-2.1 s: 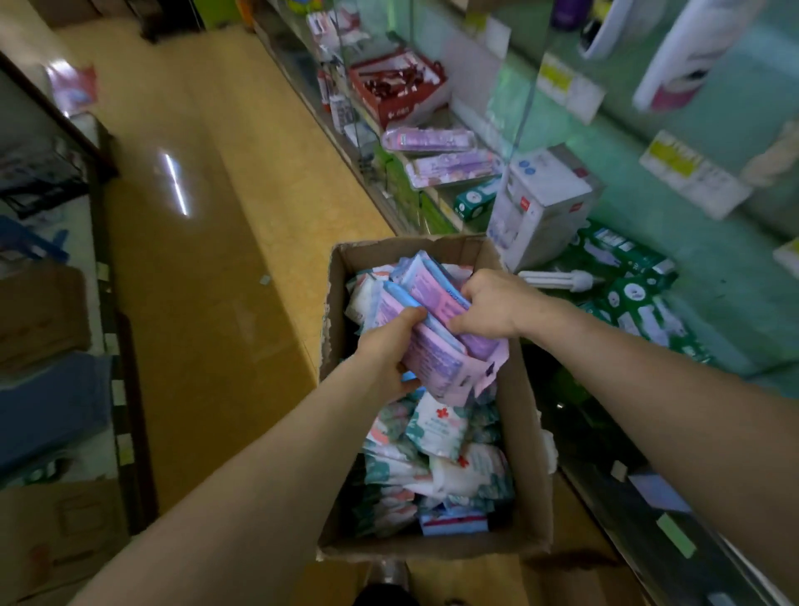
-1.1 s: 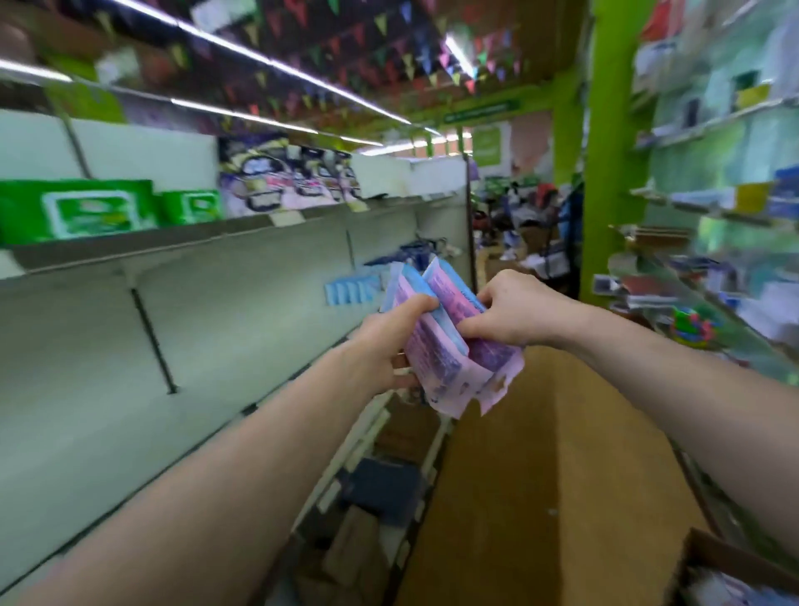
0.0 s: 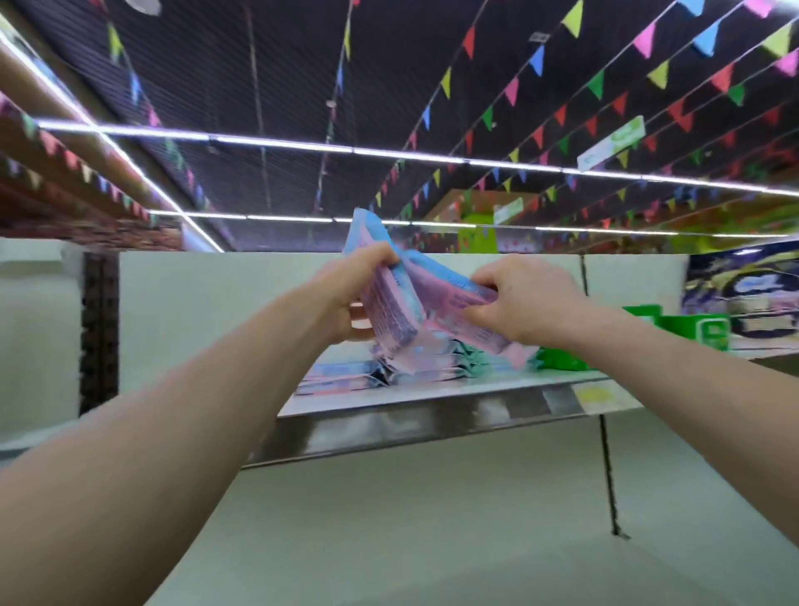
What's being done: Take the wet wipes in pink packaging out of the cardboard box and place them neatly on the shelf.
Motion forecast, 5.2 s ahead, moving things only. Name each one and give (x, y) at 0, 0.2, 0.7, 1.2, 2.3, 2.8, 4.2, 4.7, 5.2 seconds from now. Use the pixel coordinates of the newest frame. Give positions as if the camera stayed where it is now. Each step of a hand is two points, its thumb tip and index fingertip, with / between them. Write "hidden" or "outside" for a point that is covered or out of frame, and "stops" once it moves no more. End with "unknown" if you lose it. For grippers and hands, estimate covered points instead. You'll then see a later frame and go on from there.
pink and blue wet wipes pack: (386, 287) (347, 299) (268, 300) (283, 286) (280, 306) (286, 309) (325, 325) (324, 338) (325, 343)
pink and blue wet wipes pack: (456, 302) (403, 296) (331, 317) (315, 280) (323, 349) (320, 356) (328, 356) stops
left hand: (399, 267)/(391, 275) (353, 274)/(347, 277) (281, 284)/(279, 284) (297, 270)/(303, 281) (302, 291)/(279, 276) (303, 291)/(285, 281) (306, 321)/(307, 312) (316, 344)/(305, 329) (294, 362)/(286, 369)
right hand: (458, 298)/(494, 307) (413, 297)/(428, 302) (348, 313)/(361, 321) (313, 290)/(315, 288) (345, 355)/(343, 340) (324, 362)/(336, 352) (344, 319)/(333, 310) (349, 323)/(351, 328) (353, 345)/(355, 333)

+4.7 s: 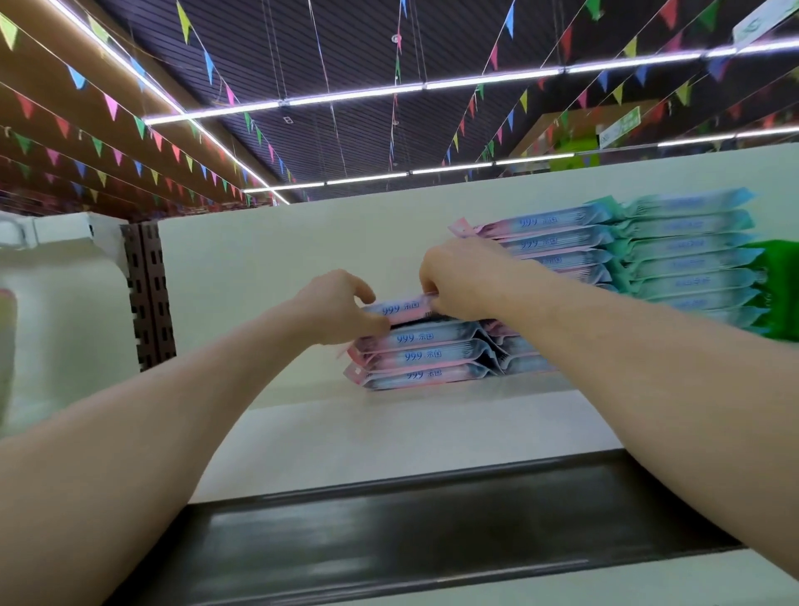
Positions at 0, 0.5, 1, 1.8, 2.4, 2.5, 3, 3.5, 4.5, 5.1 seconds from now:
left hand: (391, 320)/(376, 299) (363, 348)/(356, 355) (354, 379)/(364, 369) (371, 358)/(362, 326) (382, 322)/(375, 315) (384, 319)/(373, 305) (383, 307)/(377, 302) (387, 311)/(386, 305) (534, 359)/(524, 343) unknown
right hand: (436, 287)/(439, 294) (444, 319)/(444, 300) (453, 313)/(446, 303) (421, 325)/(410, 298) (422, 309)/(416, 293) (420, 308)/(415, 294) (432, 295)/(414, 294) (448, 305)/(442, 313) (577, 354)/(587, 364) unknown

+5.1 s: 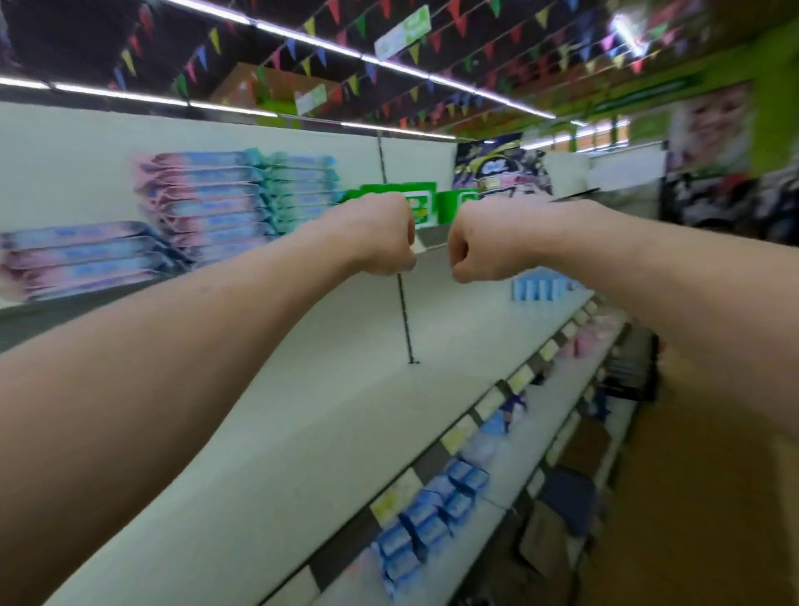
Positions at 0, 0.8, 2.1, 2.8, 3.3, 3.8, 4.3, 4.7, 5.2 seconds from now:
pink and blue wet wipes pack: hidden outside outside outside outside outside outside outside (790, 313)
left hand: (410, 254)/(408, 244) outside outside outside outside outside outside outside (776, 289)/(739, 307)
right hand: (450, 266)/(455, 266) outside outside outside outside outside outside outside outside

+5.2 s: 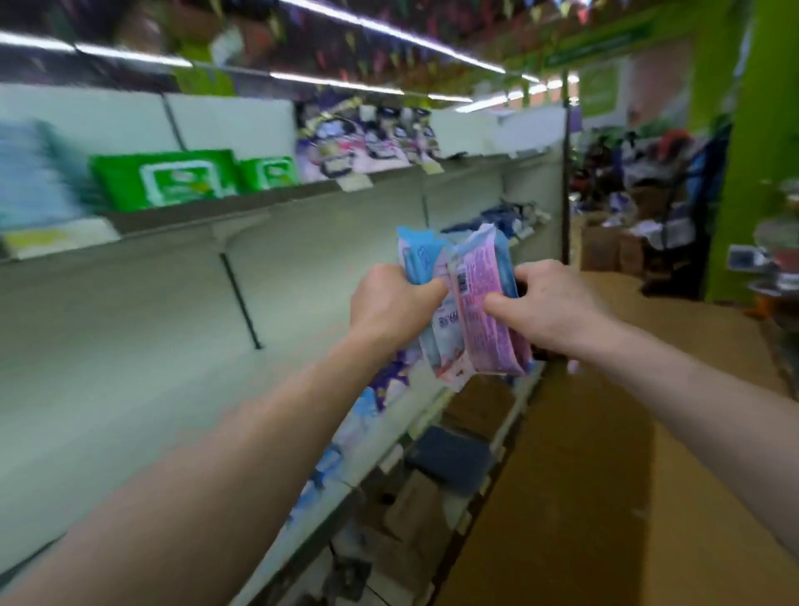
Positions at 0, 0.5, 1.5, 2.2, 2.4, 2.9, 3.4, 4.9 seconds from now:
pink and blue wet wipes pack: (437, 306) (26, 243) outside outside outside outside outside outside
pink and blue wet wipes pack: (489, 302) (139, 240) outside outside outside outside outside outside
left hand: (444, 281)/(430, 299) (26, 210)/(40, 227) outside outside outside outside outside outside
right hand: (482, 295)/(497, 309) (84, 226)/(129, 247) outside outside outside outside outside outside

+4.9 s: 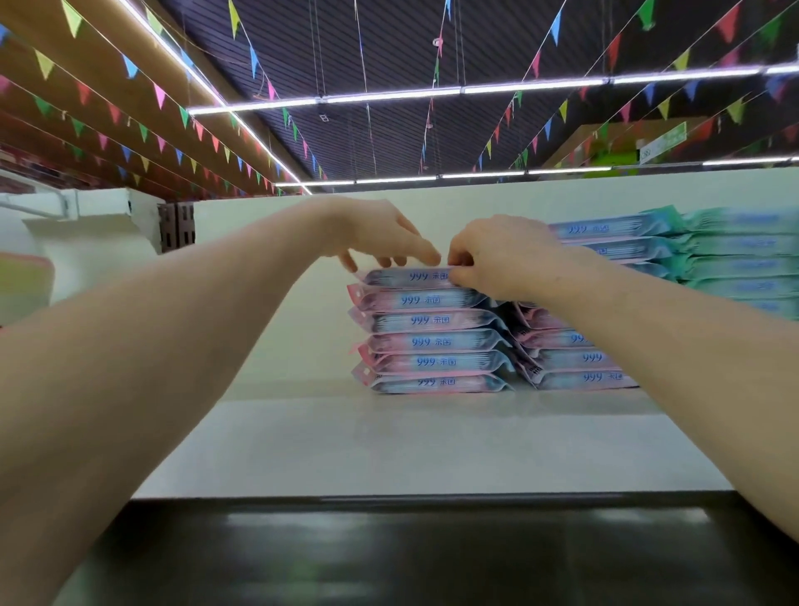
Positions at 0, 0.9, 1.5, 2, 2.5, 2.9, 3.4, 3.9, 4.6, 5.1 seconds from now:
pink and blue wet wipes pack: (418, 276) (428, 276) (426, 276) (422, 279) (497, 300) stops
left hand: (436, 259)/(429, 255) (386, 308)/(398, 273) (389, 292)/(387, 269) (380, 285)/(376, 282) (448, 334)/(443, 300) (677, 339)/(643, 328) unknown
right hand: (445, 263)/(451, 264) (473, 284)/(455, 272) (444, 266)/(432, 247) (447, 292)/(425, 278) (511, 340)/(481, 330) outside/(747, 354) unknown

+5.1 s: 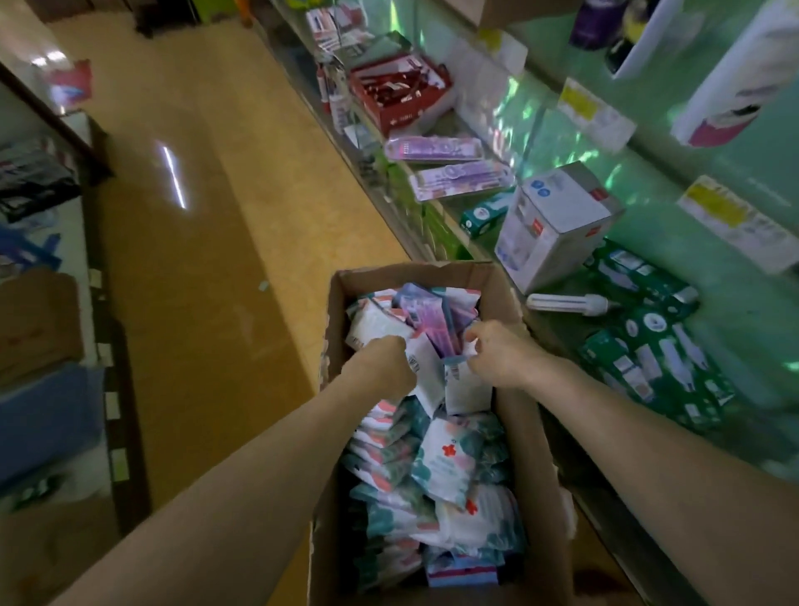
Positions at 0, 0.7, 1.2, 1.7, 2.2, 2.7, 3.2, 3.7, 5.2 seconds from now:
pink and blue wet wipes pack: (429, 322) (428, 334) (430, 356) (421, 342) (336, 294) hidden hidden hidden hidden
pink and blue wet wipes pack: (449, 319) (449, 319) (421, 316) (440, 320) (360, 251) hidden hidden hidden hidden
left hand: (408, 369)/(399, 346) (412, 334)/(417, 291) (420, 349)/(425, 329) (403, 334)/(407, 317) (300, 291)/(295, 268) unknown
right hand: (469, 359)/(462, 348) (426, 344)/(423, 345) (436, 316)/(436, 298) (457, 322)/(462, 306) (385, 258)/(392, 236) unknown

